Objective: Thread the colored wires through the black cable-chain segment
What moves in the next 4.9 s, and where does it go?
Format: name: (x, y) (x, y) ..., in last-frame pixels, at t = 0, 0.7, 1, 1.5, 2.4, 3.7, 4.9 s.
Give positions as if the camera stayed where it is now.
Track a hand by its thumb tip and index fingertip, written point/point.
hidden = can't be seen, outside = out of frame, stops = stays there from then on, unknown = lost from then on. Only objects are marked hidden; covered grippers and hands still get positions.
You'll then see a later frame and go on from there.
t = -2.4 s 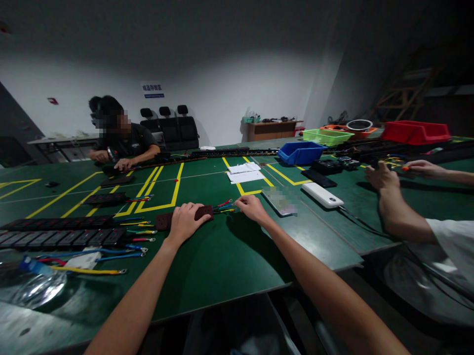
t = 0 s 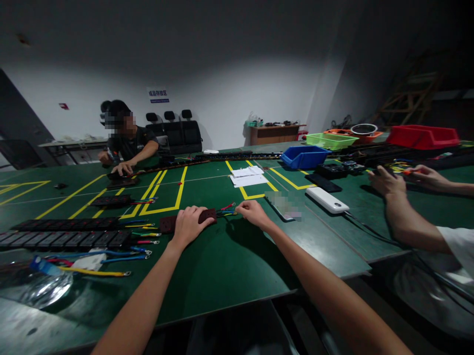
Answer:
right hand: (237, 208)/(237, 213) (240, 210)/(240, 212) (235, 209)/(237, 213) (234, 209)/(231, 204) (240, 213)/(241, 219) (239, 212)/(238, 213) (238, 208)/(236, 206)

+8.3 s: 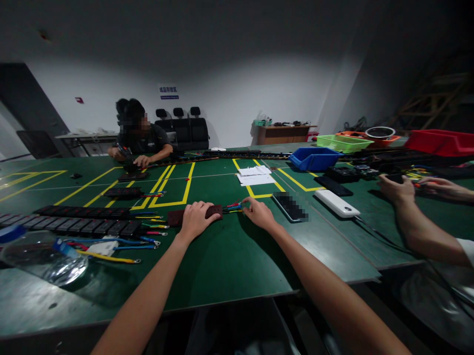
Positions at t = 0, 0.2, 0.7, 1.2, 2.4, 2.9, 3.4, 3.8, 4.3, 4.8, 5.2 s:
right hand: (246, 209)/(243, 204) (248, 209)/(244, 207) (249, 211)/(245, 206) (249, 210)/(245, 210) (249, 213)/(243, 210) (246, 212)/(244, 211) (245, 210)/(246, 212) (245, 207)/(248, 212) (244, 202)/(247, 211) stops

